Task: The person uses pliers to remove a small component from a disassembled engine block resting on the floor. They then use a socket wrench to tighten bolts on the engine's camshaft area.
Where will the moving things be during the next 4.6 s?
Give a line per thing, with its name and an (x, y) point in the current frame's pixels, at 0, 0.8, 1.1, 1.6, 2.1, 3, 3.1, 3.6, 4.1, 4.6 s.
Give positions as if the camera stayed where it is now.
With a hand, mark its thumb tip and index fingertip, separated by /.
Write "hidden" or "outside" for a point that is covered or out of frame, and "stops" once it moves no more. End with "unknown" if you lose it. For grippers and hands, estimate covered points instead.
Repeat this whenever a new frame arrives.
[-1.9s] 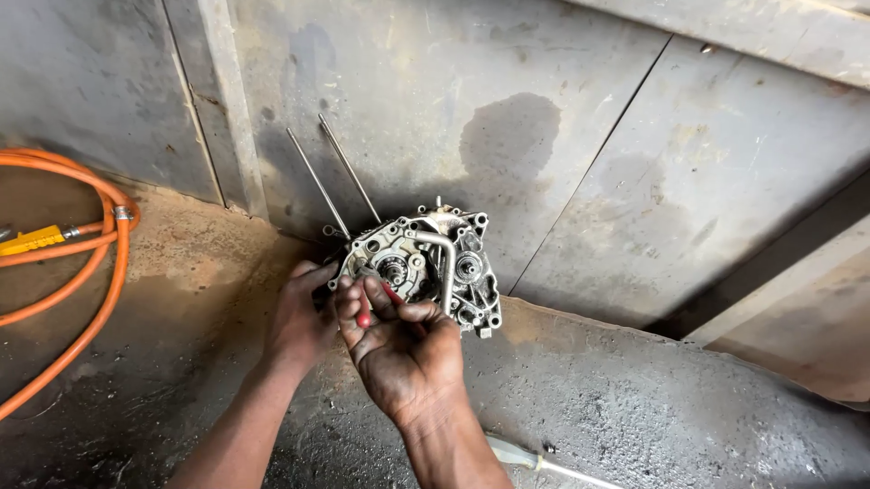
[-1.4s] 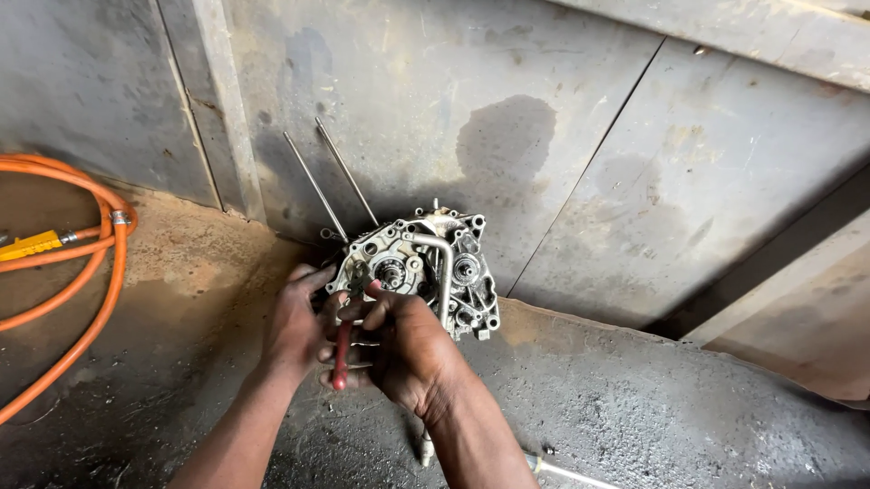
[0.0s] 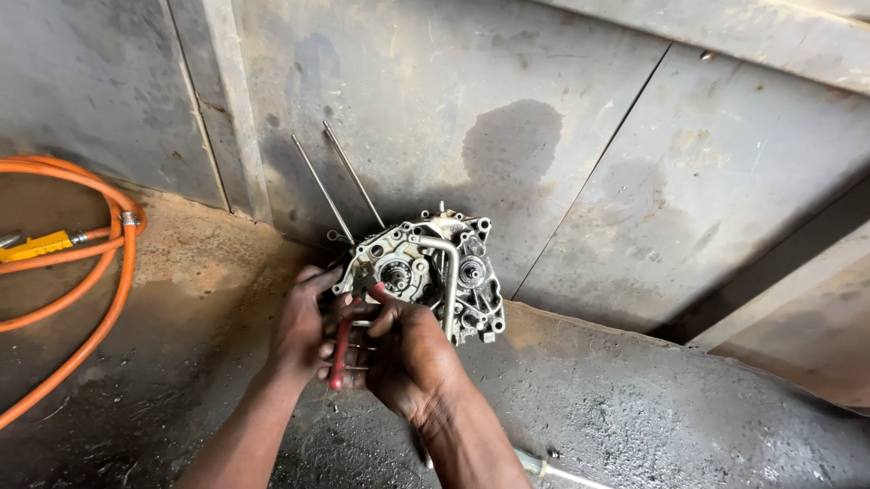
red-handled pliers: (355, 319) (358, 314) (364, 300) (352, 305) (382, 298) (353, 325) (359, 315) (356, 317) (365, 320) (368, 326)
left hand: (336, 270)/(344, 287) (341, 288)/(348, 285) (348, 305)/(350, 285) (335, 268)/(335, 285) (346, 298)/(340, 271) (342, 297)/(350, 277) (353, 299)/(347, 281) (335, 268)/(343, 286) (358, 293)/(336, 271) (348, 299)/(336, 269)
right hand: (373, 339)/(349, 302) (379, 322)/(341, 305) (394, 299)/(357, 290) (369, 320)/(342, 304) (415, 314)/(373, 285) (362, 329)/(347, 310) (375, 324)/(353, 299) (363, 324)/(341, 296) (384, 333)/(354, 308) (382, 334)/(357, 313)

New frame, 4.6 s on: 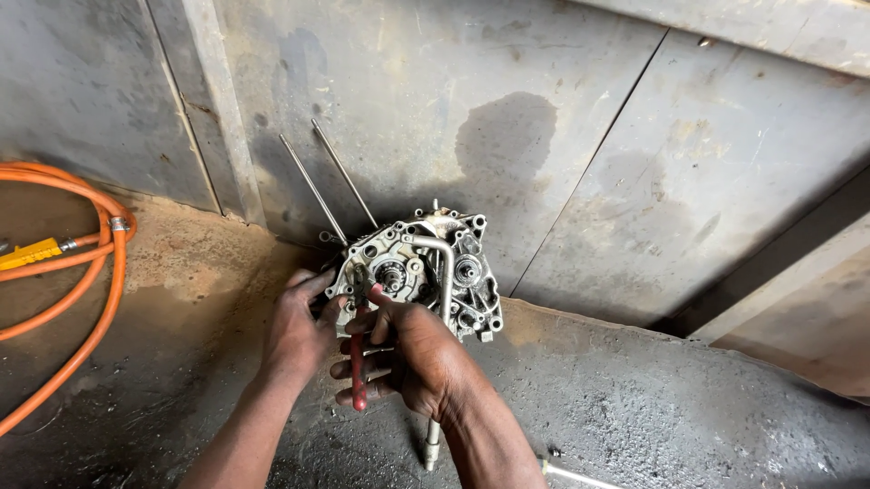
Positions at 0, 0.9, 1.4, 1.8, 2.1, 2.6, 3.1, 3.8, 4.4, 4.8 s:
red-handled pliers: (363, 331) (356, 316) (369, 324) (370, 331) (373, 331) (366, 328) (352, 324) (351, 315) (346, 325) (350, 323)
left hand: (344, 302)/(331, 272) (339, 294)/(344, 288) (341, 302)/(329, 269) (336, 302)/(329, 270) (339, 301)/(327, 271) (340, 305)/(331, 273) (324, 276)/(336, 289) (332, 277)/(341, 299) (329, 296)/(339, 284) (323, 274)/(326, 296)
right hand: (377, 339)/(351, 317) (378, 326)/(358, 295) (381, 346)/(358, 322) (389, 369)/(362, 341) (393, 371)/(370, 305) (378, 336)/(363, 322) (363, 336)/(338, 315) (365, 331)/(354, 310) (354, 329)/(331, 318) (366, 341)/(334, 318)

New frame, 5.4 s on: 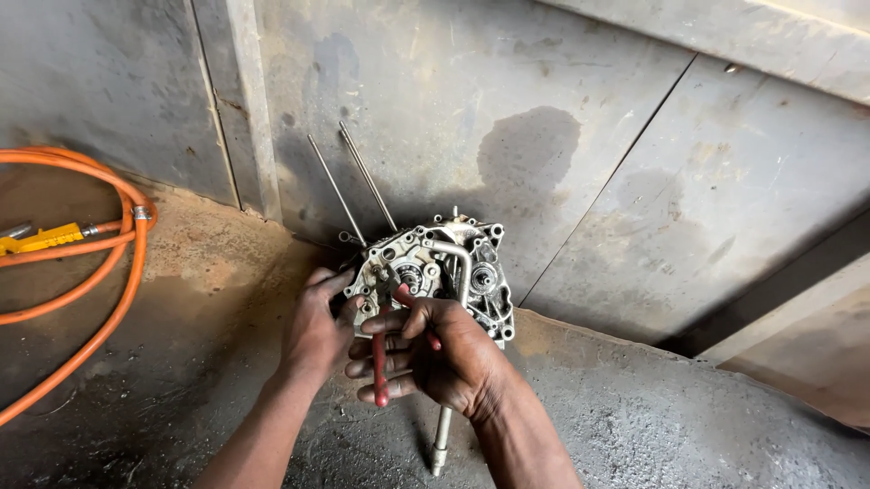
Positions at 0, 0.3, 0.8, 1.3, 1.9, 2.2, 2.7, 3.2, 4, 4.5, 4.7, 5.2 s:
red-handled pliers: (390, 322) (390, 322) (393, 304) (393, 309) (367, 306) (373, 297) (375, 320) (383, 312) (367, 316) (357, 317) (353, 311) (352, 304)
left hand: (355, 306)/(350, 273) (359, 308)/(350, 272) (363, 302)/(359, 276) (363, 300)/(359, 275) (351, 294)/(370, 302) (347, 293)/(346, 308) (368, 291)/(367, 290) (360, 299)/(356, 276) (354, 287)/(365, 301) (346, 273)/(353, 302) (341, 269)/(345, 293) (349, 283)/(351, 301)
right hand: (408, 340)/(371, 325) (404, 330)/(370, 329) (390, 297)/(370, 316) (395, 298)/(374, 308) (372, 331)/(384, 291) (381, 321)/(369, 286) (384, 330)/(366, 298) (393, 310)/(373, 305) (375, 313)/(350, 314) (362, 333)/(348, 315) (352, 332)/(356, 308) (351, 329)/(375, 294)

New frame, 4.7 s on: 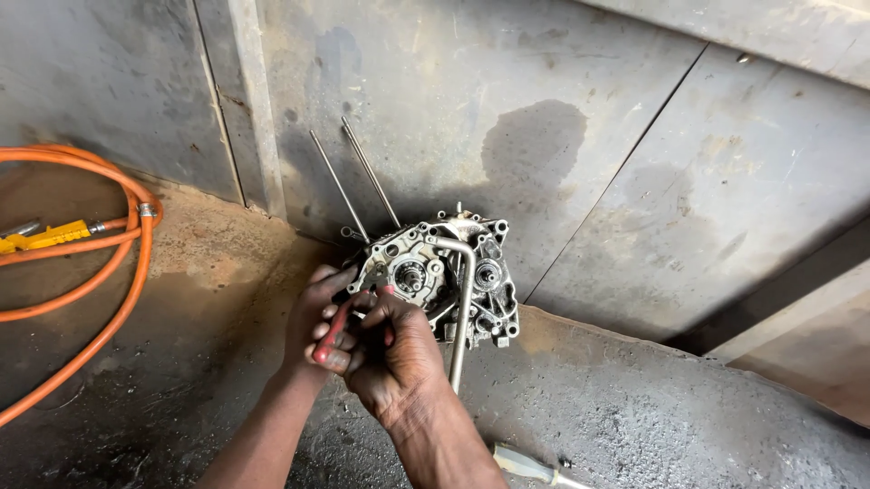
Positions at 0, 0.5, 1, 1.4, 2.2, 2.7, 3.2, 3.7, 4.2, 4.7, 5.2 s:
red-handled pliers: (359, 307) (358, 300) (360, 306) (371, 315) (366, 307) (385, 345) (409, 339) (410, 340) (410, 341) (388, 325) (382, 314)
left hand: (347, 265)/(351, 289) (355, 279)/(357, 297) (349, 267)/(352, 295) (364, 295)/(363, 272) (350, 268)/(354, 295) (370, 297)/(360, 269) (352, 225)/(355, 230) (354, 223)/(344, 224) (355, 224)/(353, 223) (352, 235)/(354, 226) (351, 224)/(344, 221)
right hand: (358, 328)/(362, 304) (358, 325)/(381, 290) (366, 322)/(362, 299) (359, 304)/(397, 320) (374, 307)/(356, 304) (370, 343)/(362, 355) (412, 389)/(407, 328) (413, 387)/(414, 337) (408, 393)/(412, 327) (400, 367)/(362, 329) (404, 343)/(368, 305)

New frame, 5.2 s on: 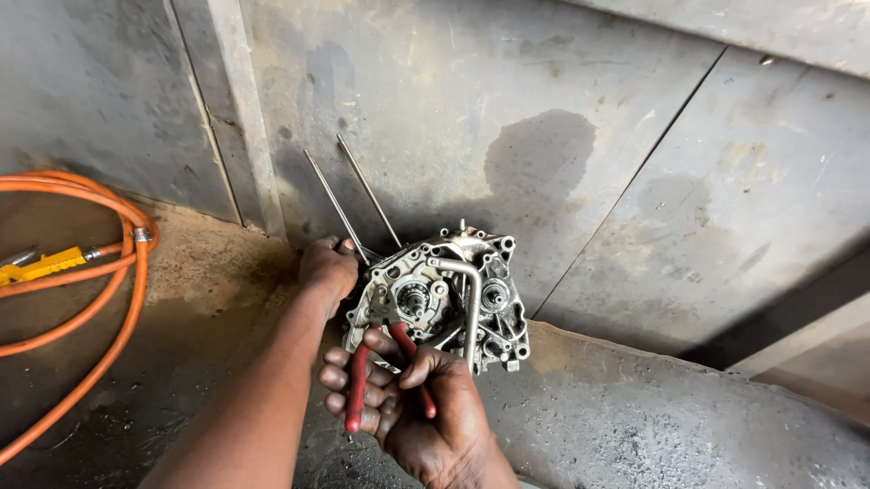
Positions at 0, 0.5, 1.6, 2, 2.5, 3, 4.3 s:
red-handled pliers: (379, 353) (372, 344) (359, 344) (363, 339) (381, 352) (368, 331) (369, 334)
right hand: (403, 386)/(364, 343) (396, 358)/(380, 334) (376, 369)/(352, 335) (380, 363)/(355, 332) (380, 345)/(359, 349) (387, 339)/(358, 324) (389, 335)/(359, 327)

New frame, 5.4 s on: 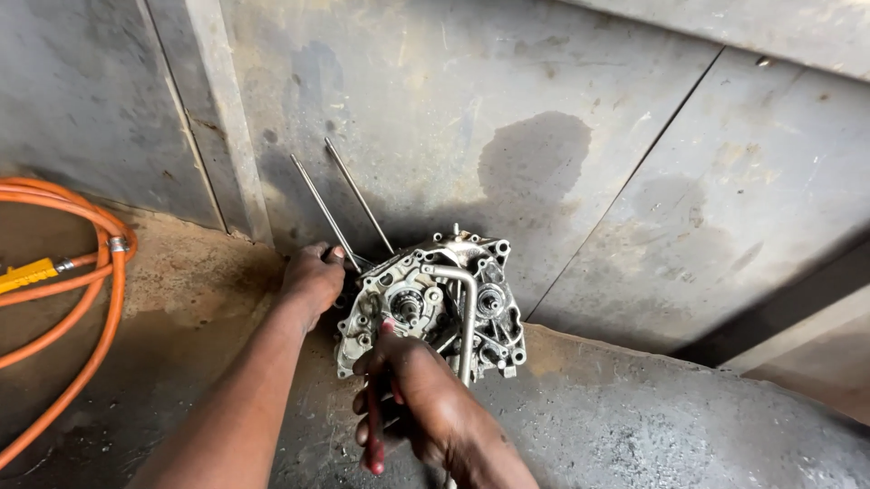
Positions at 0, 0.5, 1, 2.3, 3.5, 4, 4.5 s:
red-handled pliers: (378, 372) (390, 377) (408, 391) (377, 424) (375, 444) stops
L-shaped socket wrench: (465, 372) (465, 372) (465, 372) (465, 372) (525, 390) (509, 418) (509, 418)
engine block: (434, 310) (434, 310) (434, 310) (434, 310) (434, 310) (435, 312) (432, 342)
left hand: (339, 254)/(328, 245) (338, 269)/(346, 250) (350, 324)/(372, 280) (346, 247)/(363, 255) (351, 238)/(365, 256) (350, 246)/(369, 263) (357, 296)/(364, 304)
right hand: (372, 364)/(351, 379) (382, 388)/(357, 376) (390, 443)/(399, 430) (373, 417)/(385, 421) (526, 373)/(526, 380) (383, 250)/(424, 221) (436, 295)/(449, 240)

